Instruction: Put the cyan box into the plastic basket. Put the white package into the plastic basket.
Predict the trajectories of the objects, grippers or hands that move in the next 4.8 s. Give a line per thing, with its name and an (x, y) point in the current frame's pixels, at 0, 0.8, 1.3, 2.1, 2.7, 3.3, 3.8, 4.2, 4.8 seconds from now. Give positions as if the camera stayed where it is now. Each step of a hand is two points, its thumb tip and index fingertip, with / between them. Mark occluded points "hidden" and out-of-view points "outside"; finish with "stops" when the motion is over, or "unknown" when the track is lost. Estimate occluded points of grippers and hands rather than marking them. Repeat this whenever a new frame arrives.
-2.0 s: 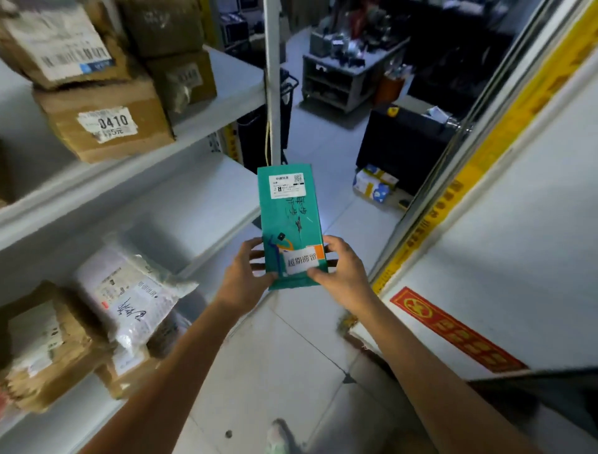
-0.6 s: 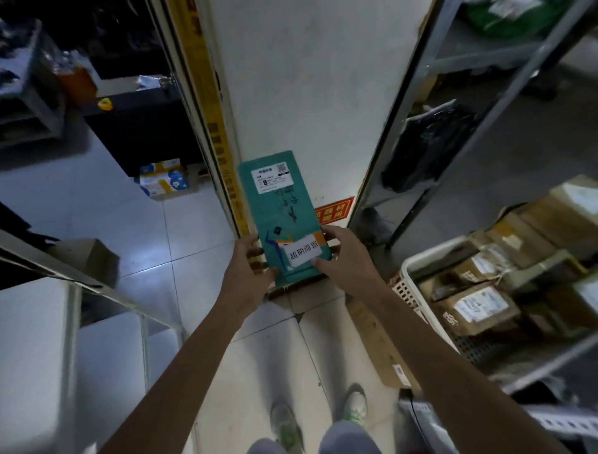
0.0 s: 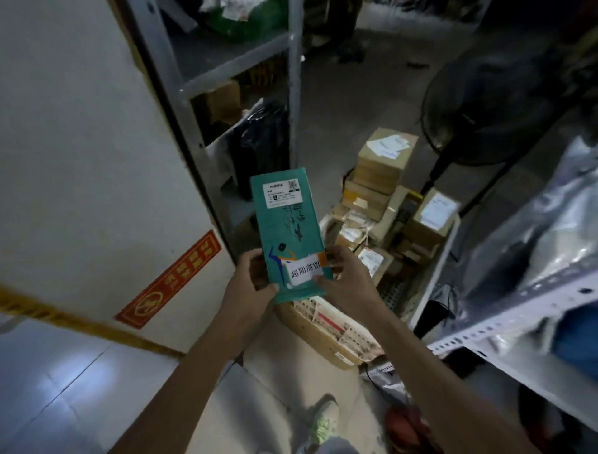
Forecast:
cyan box: (291, 234) (421, 191) (442, 184) (443, 193) (443, 188) (431, 202) (431, 202) hidden hidden
left hand: (279, 284)/(266, 251) (386, 218)/(394, 194) (410, 203)/(418, 185) (418, 208)/(423, 192) (419, 198)/(423, 189) (402, 93)/(406, 83) (282, 99)/(275, 88) (34, 246)/(1, 224) unknown
right hand: (316, 274)/(323, 252) (417, 228)/(435, 214) (434, 215)/(452, 207) (440, 220)/(456, 214) (444, 214)/(453, 213) (464, 111)/(475, 104) (352, 100)/(353, 90) (188, 165)/(187, 147) outside

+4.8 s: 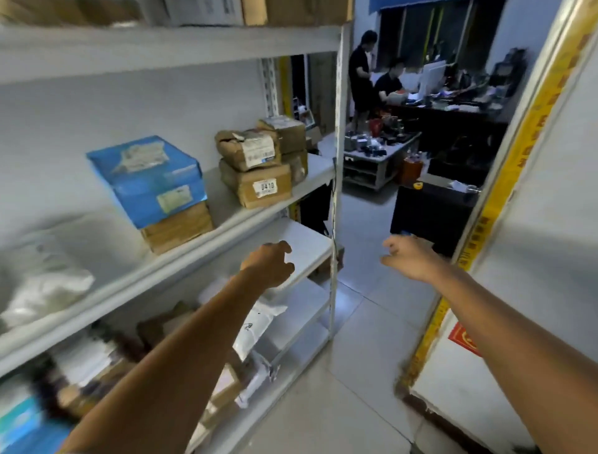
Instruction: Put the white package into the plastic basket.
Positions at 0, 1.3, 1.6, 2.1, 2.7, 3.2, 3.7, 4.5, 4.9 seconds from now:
white padded package: (250, 323) (250, 323) (250, 323) (235, 314) (246, 313) (255, 311) (276, 294) (418, 309) (486, 340)
left hand: (293, 263)/(290, 250) (228, 321)/(220, 317) (233, 319)/(221, 317) (238, 328)/(221, 315) (252, 324)/(234, 310) (261, 322)/(245, 307) (273, 313)/(263, 287) (406, 315)/(402, 288) (464, 334)/(478, 309)
right hand: (381, 260)/(384, 250) (259, 289)/(257, 283) (256, 296)/(253, 291) (255, 301)/(249, 291) (268, 299)/(258, 286) (280, 298)/(269, 283) (301, 294)/(296, 272) (449, 325)/(456, 301) (511, 362)/(537, 348)

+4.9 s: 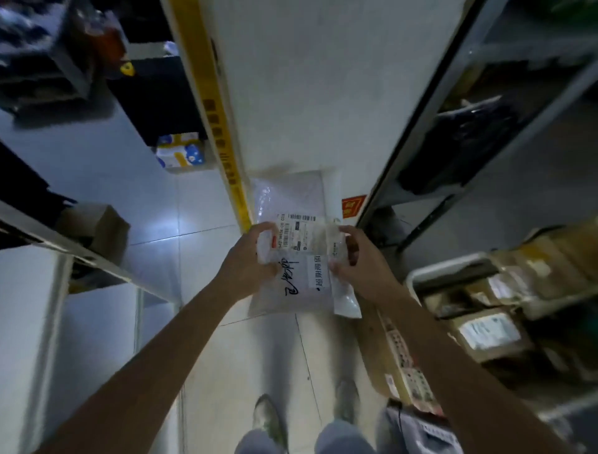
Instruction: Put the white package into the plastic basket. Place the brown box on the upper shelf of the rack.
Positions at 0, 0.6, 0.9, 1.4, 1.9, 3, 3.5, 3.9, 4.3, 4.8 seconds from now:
white padded package: (299, 245) (470, 289) (553, 323) (557, 321) (498, 295) (488, 294) (487, 304) (487, 304) (487, 304) hidden
left hand: (281, 266)/(277, 228) (434, 295)/(450, 257) (507, 316)/(532, 286) (517, 309)/(548, 289) (464, 284)/(489, 272) (467, 278)/(477, 272) (565, 229)/(564, 218) outside (410, 96)/(390, 64) (15, 428)/outside
right hand: (329, 262)/(338, 229) (484, 328)/(516, 305) (559, 358)/outside (555, 354)/(594, 347) (491, 318)/(524, 318) (498, 324)/(508, 324) outside outside (525, 102)/(525, 65) (192, 303)/(194, 250)

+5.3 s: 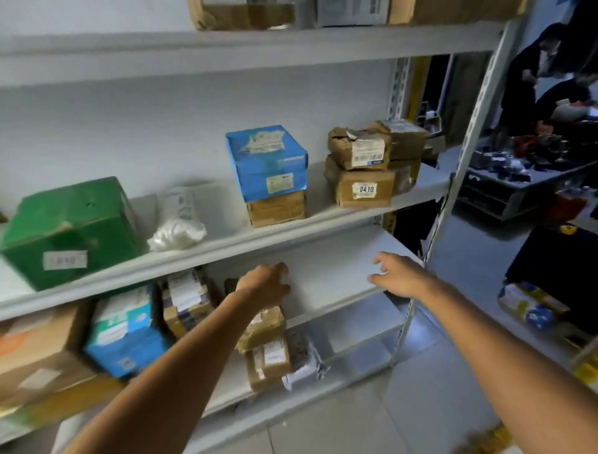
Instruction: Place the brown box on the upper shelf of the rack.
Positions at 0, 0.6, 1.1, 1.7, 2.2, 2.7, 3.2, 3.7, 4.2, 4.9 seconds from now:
crumpled brown cardboard box: (259, 323) (259, 323) (225, 272) (258, 272) (268, 267) (276, 273) (262, 287) (308, 270) outside outside
left hand: (289, 285)/(289, 270) (239, 340)/(233, 327) (243, 328)/(236, 321) (260, 336)/(239, 314) (258, 332)/(239, 317) (263, 334)/(247, 323) (262, 349)/(247, 326) (279, 338)/(262, 307) (303, 338)/(270, 301) (309, 305)/(269, 263)
right hand: (367, 276)/(374, 262) (300, 306)/(301, 294) (273, 315)/(277, 301) (280, 321)/(280, 302) (279, 318)/(281, 301) (286, 324)/(286, 305) (287, 332)/(287, 310) (306, 319)/(306, 294) (334, 308)/(327, 276) (342, 284)/(336, 251)

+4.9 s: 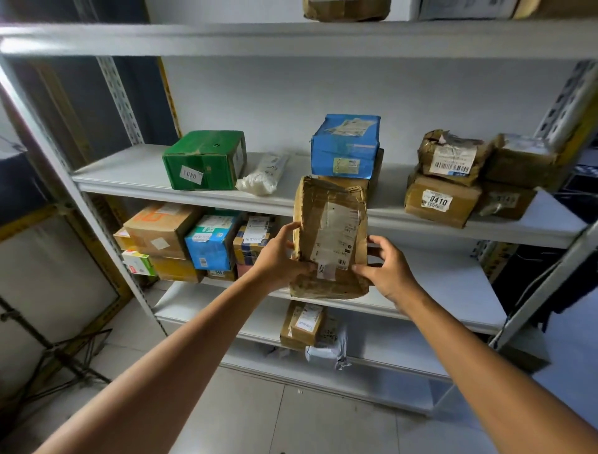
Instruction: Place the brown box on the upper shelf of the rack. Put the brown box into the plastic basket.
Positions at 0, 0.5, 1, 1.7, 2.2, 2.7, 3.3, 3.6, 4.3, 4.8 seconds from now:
crumpled brown cardboard box: (330, 238) (323, 232) (304, 224) (268, 180) (262, 160) (242, 156) (247, 163) (244, 162) (236, 163) (236, 163)
left hand: (312, 267)/(299, 221) (297, 262)/(291, 220) (281, 256)/(274, 214) (242, 203)/(232, 165) (228, 168)/(226, 142) (210, 157)/(209, 137) (213, 161)/(212, 146) (208, 165)/(208, 154) (203, 264)/(200, 248) (224, 265)/(221, 252)
right hand: (352, 267)/(365, 239) (341, 267)/(358, 233) (326, 255)/(338, 231) (286, 198)/(293, 176) (263, 165)/(275, 149) (240, 156)/(249, 143) (236, 146)/(253, 142) (239, 146)/(255, 144) (272, 252)/(278, 240) (270, 256)/(277, 247)

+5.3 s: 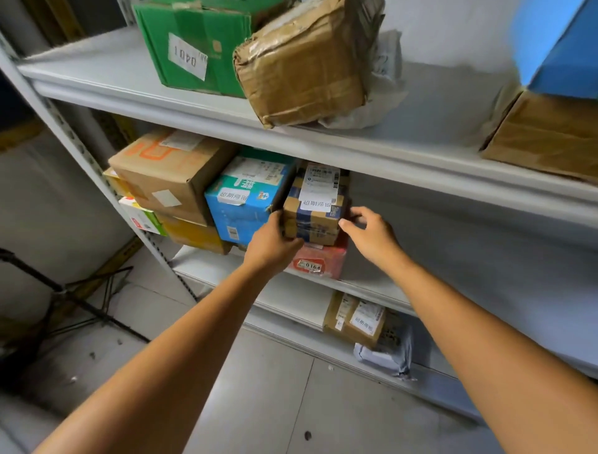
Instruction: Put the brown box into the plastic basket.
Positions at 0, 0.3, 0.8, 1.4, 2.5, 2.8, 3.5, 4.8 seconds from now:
brown and blue checkered box: (318, 201) (325, 205) (340, 224) (426, 265) hidden hidden hidden hidden
left hand: (301, 238)/(289, 217) (311, 233)/(297, 221) (332, 252)/(314, 237) (397, 308)/(392, 266) unknown
right hand: (341, 220)/(349, 211) (343, 222)/(351, 216) (363, 253)/(373, 234) (446, 327)/(465, 300) unknown

